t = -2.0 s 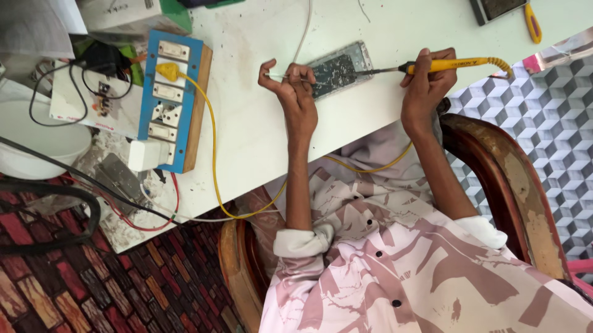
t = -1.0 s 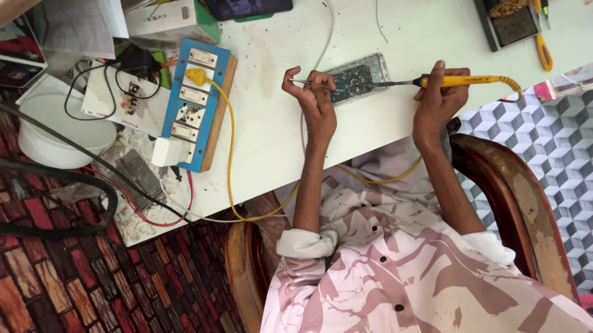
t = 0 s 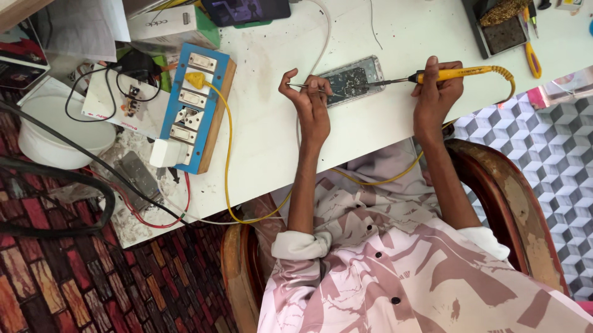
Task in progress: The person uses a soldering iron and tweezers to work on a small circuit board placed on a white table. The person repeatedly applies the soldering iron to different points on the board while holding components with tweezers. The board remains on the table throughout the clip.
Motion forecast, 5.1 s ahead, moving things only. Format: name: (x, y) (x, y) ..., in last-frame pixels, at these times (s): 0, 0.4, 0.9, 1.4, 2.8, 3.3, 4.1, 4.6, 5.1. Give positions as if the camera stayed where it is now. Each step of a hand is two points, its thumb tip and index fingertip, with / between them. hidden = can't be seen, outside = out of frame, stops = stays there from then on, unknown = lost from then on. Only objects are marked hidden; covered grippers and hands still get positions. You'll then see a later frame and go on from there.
yellow soldering iron: (444, 74) (447, 73) (450, 70) (439, 79) (415, 107) (415, 100) (418, 99) (415, 104) (412, 103)
metal tweezers: (313, 89) (316, 86) (310, 78) (315, 87) (313, 110) (311, 102) (312, 106) stops
left hand: (313, 81)/(303, 71) (315, 78)/(307, 68) (308, 67)/(300, 57) (316, 81)/(306, 68) (314, 104)/(307, 98) (309, 96)/(304, 90) (314, 100)/(307, 95) (315, 105)/(308, 103) (315, 105)/(308, 104)
right hand: (433, 58)/(431, 71) (438, 57)/(436, 70) (442, 51)/(441, 66) (430, 63)/(429, 78) (408, 94)/(408, 107) (408, 88)/(407, 102) (411, 87)/(411, 100) (408, 91)/(409, 104) (406, 91)/(405, 103)

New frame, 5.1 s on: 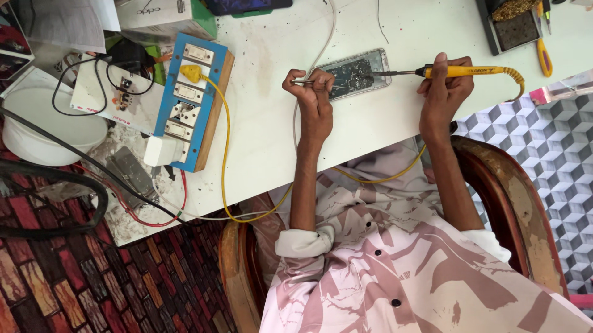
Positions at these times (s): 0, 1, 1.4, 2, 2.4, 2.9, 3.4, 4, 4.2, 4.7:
yellow soldering iron: (451, 71) (445, 73) (442, 71) (443, 70) (438, 74) (435, 74) (429, 71) (422, 74) (425, 75) (428, 78)
metal tweezers: (318, 84) (316, 87) (314, 86) (313, 85) (311, 87) (310, 88) stops
left hand: (321, 76)/(312, 75) (318, 79)/(309, 78) (315, 78)/(307, 77) (313, 76)/(305, 76) (312, 79)/(304, 78) (311, 79)/(303, 79) (308, 79)/(300, 77) (307, 82)/(299, 82) stops
right hand: (444, 53)/(441, 72) (436, 57)/(434, 75) (434, 55)/(432, 73) (434, 55)/(431, 71) (429, 60)/(426, 74) (427, 60)/(423, 73) (417, 58)/(413, 72) (409, 62)/(408, 74) (413, 64)/(409, 76) (418, 65)/(415, 76)

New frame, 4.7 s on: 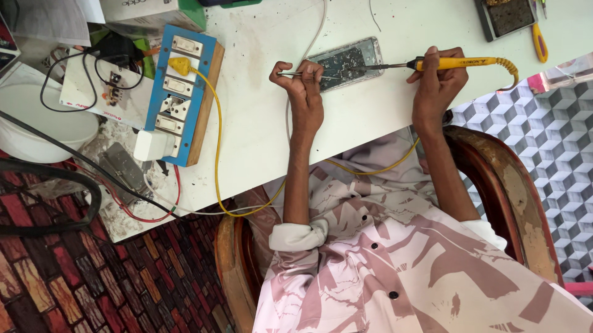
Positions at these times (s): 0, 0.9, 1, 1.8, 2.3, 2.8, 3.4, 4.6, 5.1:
yellow soldering iron: (444, 63) (445, 54) (445, 54) (444, 47) (451, 29) (460, 10) (449, 12) (436, 14) (430, 16)
metal tweezers: (306, 75) (305, 71) (305, 71) (305, 67) (304, 52) (300, 38) (296, 35) (291, 42) (287, 43)
left hand: (307, 67)/(298, 67) (308, 62)/(298, 64) (307, 61)/(297, 63) (306, 58)/(297, 59) (305, 42)/(294, 45) (301, 29)/(289, 32) (297, 25)/(287, 31) (291, 31)/(281, 38) (286, 32)/(277, 39)
right hand: (433, 48)/(429, 61) (436, 38)/(432, 53) (435, 37)/(430, 52) (433, 31)/(427, 50) (441, 11)/(434, 32) outside/(440, 16) outside/(430, 15) outside/(418, 18) outside/(414, 20)

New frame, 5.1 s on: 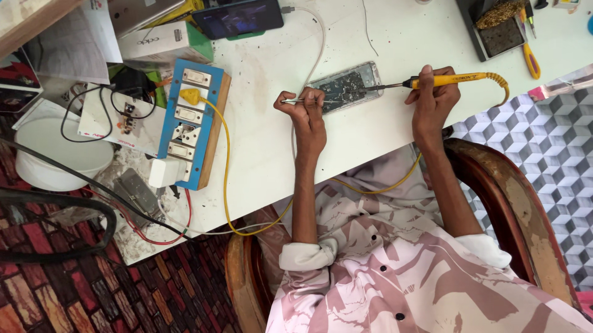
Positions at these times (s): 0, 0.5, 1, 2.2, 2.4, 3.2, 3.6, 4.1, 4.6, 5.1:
yellow soldering iron: (439, 80) (437, 80) (436, 81) (430, 78) (429, 77) (428, 77) (426, 79) (429, 78) (428, 80) (425, 81)
left hand: (310, 92)/(301, 97) (308, 92)/(300, 96) (307, 93)/(299, 97) (305, 94)/(297, 95) (304, 94)/(296, 95) (299, 89)/(291, 87) (304, 89)/(295, 85) (304, 90)/(294, 87) (301, 91)/(293, 89) (303, 93)/(295, 93)
right hand: (428, 66)/(425, 82) (427, 66)/(423, 82) (425, 66)/(421, 82) (417, 65)/(416, 79) stops

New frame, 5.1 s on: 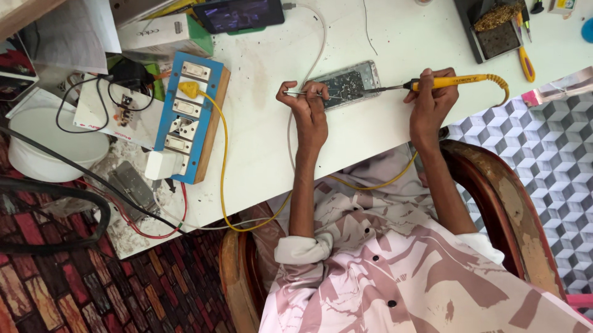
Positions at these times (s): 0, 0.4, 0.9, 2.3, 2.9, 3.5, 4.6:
yellow soldering iron: (438, 82) (438, 83) (438, 81) (436, 81) (432, 82) (428, 82) (415, 115)
right hand: (428, 67)/(426, 81) (427, 69)/(424, 82) (429, 67)/(426, 81) (427, 69)/(424, 80) (422, 68)/(421, 79) (417, 70)/(417, 80) (395, 102)/(402, 106)

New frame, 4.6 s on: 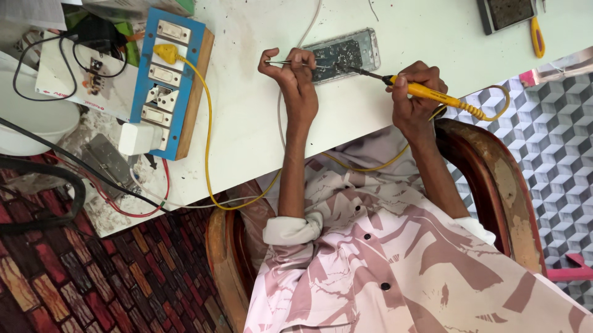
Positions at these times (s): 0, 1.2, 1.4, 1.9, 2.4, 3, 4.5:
yellow soldering iron: (420, 91) (427, 87) (430, 80) (439, 57) (435, 53) (435, 51) (435, 62)
right hand: (399, 75)/(406, 80) (412, 70)/(419, 78) (418, 63)/(422, 71) (431, 41)/(426, 54) (428, 40)/(422, 54) (428, 38)/(421, 53) (429, 49)/(421, 59)

